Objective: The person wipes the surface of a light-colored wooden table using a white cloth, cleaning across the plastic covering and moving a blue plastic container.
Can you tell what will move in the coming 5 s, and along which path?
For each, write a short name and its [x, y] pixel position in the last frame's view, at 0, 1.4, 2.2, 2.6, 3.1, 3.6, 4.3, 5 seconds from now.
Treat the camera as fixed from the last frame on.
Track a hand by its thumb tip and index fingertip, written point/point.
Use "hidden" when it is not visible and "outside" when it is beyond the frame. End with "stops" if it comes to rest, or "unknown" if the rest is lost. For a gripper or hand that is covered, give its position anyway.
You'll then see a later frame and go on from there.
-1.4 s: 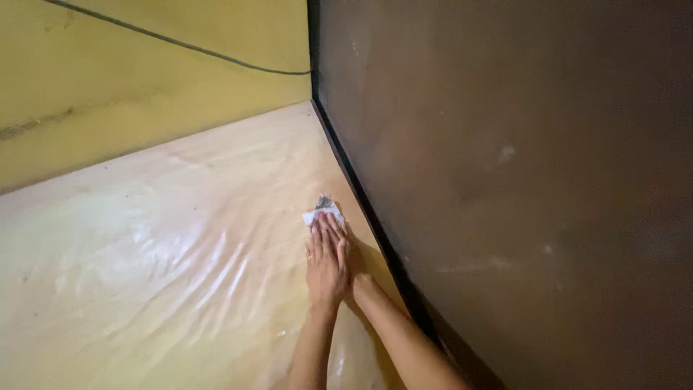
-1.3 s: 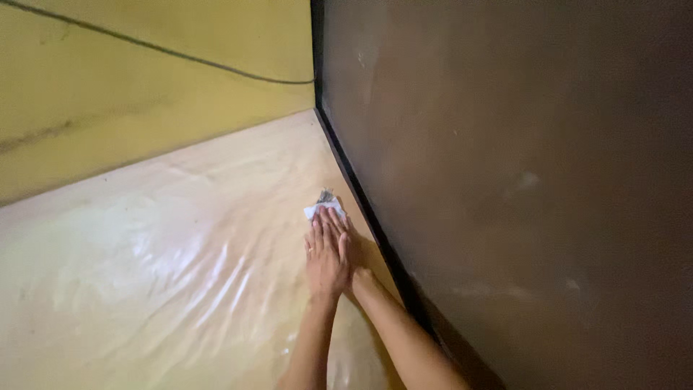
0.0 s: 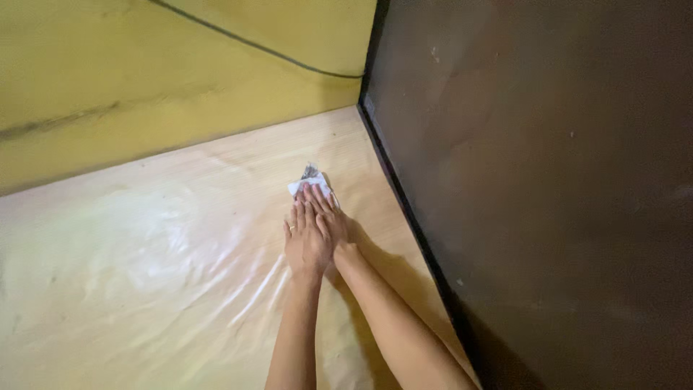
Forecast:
white cleaning cloth: [311, 186] [247, 216] [229, 204] [233, 264] [234, 315] [231, 316] [190, 250] [186, 207]
left hand: [320, 217]/[306, 200] [253, 243]/[239, 224] [238, 238]/[224, 219] [245, 303]/[230, 281] [247, 361]/[230, 335] [240, 359]/[225, 333] [199, 287]/[185, 266] [200, 231]/[187, 217]
right hand: [303, 219]/[301, 193] [243, 250]/[237, 220] [226, 243]/[220, 213] [234, 305]/[223, 274] [229, 367]/[220, 329] [227, 363]/[218, 327] [194, 293]/[181, 260] [189, 242]/[180, 214]

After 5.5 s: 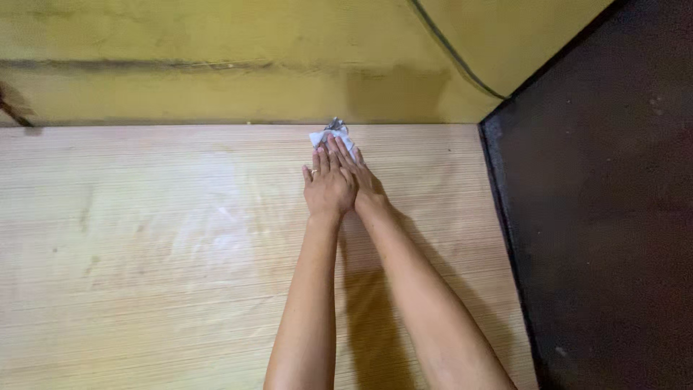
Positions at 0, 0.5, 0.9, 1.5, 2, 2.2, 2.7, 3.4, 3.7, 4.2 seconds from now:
white cleaning cloth: [334, 141] [427, 132] [472, 153] [464, 202] [456, 264] [451, 277] [473, 355] outside outside outside
left hand: [344, 168]/[329, 149] [436, 159]/[422, 139] [474, 186]/[464, 163] [463, 241]/[452, 214] [457, 304]/[445, 275] [448, 319]/[438, 288] outside/[470, 361] outside outside outside
right hand: [327, 172]/[323, 145] [409, 163]/[416, 134] [446, 183]/[458, 155] [442, 237]/[454, 205] [434, 291]/[446, 265] [426, 306]/[437, 280] [443, 376]/[458, 350] outside outside outside

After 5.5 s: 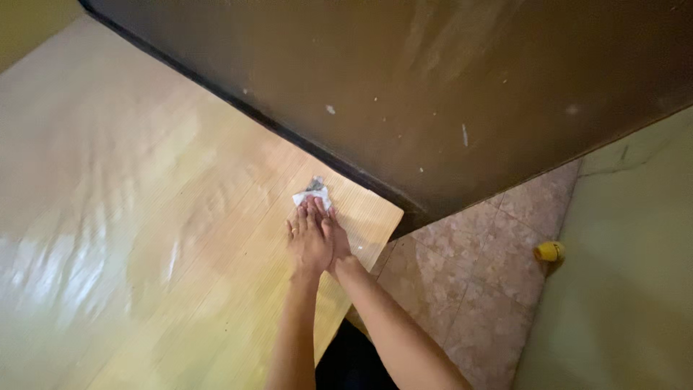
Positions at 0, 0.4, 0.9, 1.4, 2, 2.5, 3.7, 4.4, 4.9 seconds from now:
white cleaning cloth: [313, 196] [315, 193] [314, 196] [311, 188] [309, 157] [286, 186] [284, 222] [241, 247] [188, 271]
left hand: [326, 220]/[306, 200] [327, 217]/[309, 203] [327, 218]/[308, 201] [324, 209]/[307, 188] [318, 182]/[302, 161] [296, 213]/[278, 193] [289, 255]/[276, 229] [244, 284]/[224, 256] [191, 308]/[169, 281]
right hand: [309, 235]/[305, 204] [310, 233]/[308, 203] [309, 235]/[306, 204] [316, 208]/[304, 190] [317, 178]/[304, 160] [285, 223]/[280, 196] [296, 245]/[285, 225] [253, 259]/[238, 244] [207, 284]/[193, 266]

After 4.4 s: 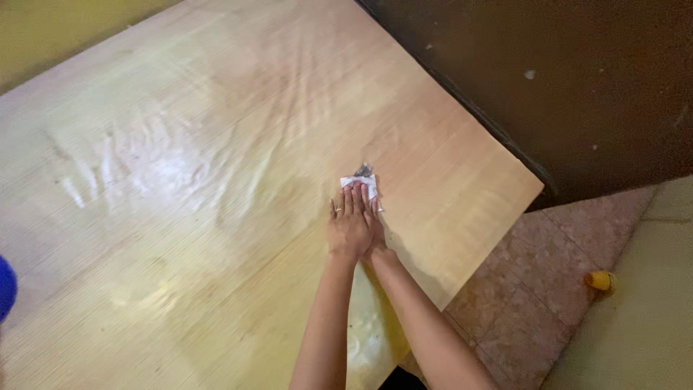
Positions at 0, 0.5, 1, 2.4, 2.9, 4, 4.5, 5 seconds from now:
white cleaning cloth: [361, 185] [318, 191] [228, 208] outside [34, 173] [112, 201] [77, 159] [53, 134]
left hand: [368, 213]/[355, 185] [325, 219]/[310, 192] [240, 236]/[219, 215] [2, 186]/outside [75, 178]/[39, 172] [134, 210]/[111, 207] [95, 166]/[71, 164] [72, 143]/[43, 137]
right hand: [359, 203]/[348, 187] [323, 210]/[311, 194] [227, 245]/[214, 217] outside [53, 217]/[24, 190] [121, 256]/[103, 219] [90, 209]/[72, 177] [66, 182]/[46, 153]

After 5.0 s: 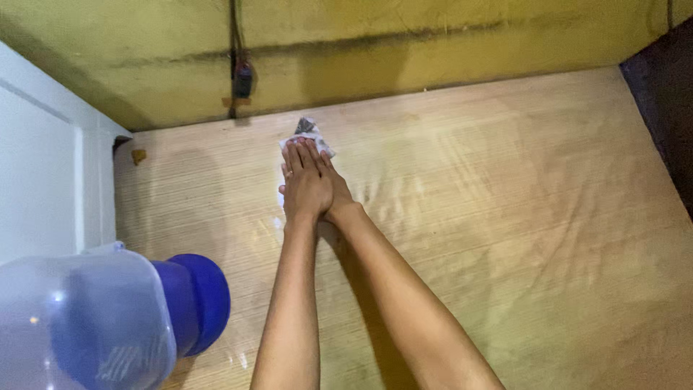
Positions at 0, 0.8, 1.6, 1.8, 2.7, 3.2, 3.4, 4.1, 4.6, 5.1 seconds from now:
white cleaning cloth: [306, 142] [361, 204] [390, 294] [391, 296] [368, 186] [359, 146] [351, 146] [295, 215] [286, 270] [305, 342]
left hand: [320, 161]/[297, 141] [376, 229]/[354, 208] [412, 335]/[382, 300] [411, 334]/[384, 299] [382, 206]/[356, 185] [370, 166]/[348, 144] [360, 169]/[342, 146] [310, 240]/[287, 218] [304, 297]/[278, 273] [325, 368]/[294, 341]
right hand: [290, 186]/[289, 154] [341, 249]/[341, 219] [379, 344]/[374, 308] [374, 346]/[369, 309] unknown

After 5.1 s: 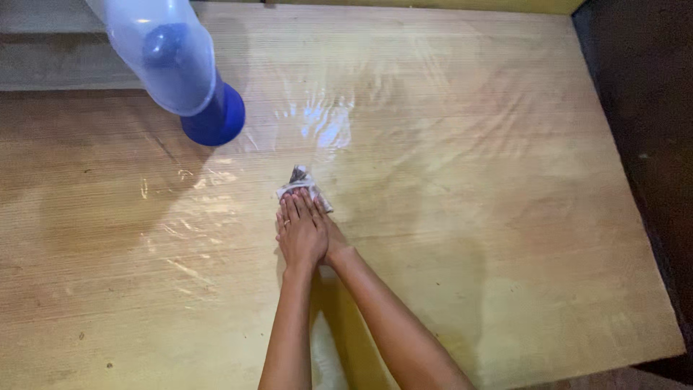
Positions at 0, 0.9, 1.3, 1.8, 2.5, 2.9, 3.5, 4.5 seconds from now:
white cleaning cloth: [302, 190] [412, 241] [433, 262] [462, 290] [473, 269] [455, 293] [403, 326] [387, 355]
left hand: [314, 208]/[294, 192] [420, 265]/[406, 239] [456, 291]/[445, 254] [462, 302]/[459, 267] [472, 295]/[473, 261] [449, 305]/[457, 275] [389, 309]/[399, 284] [377, 357]/[388, 331]

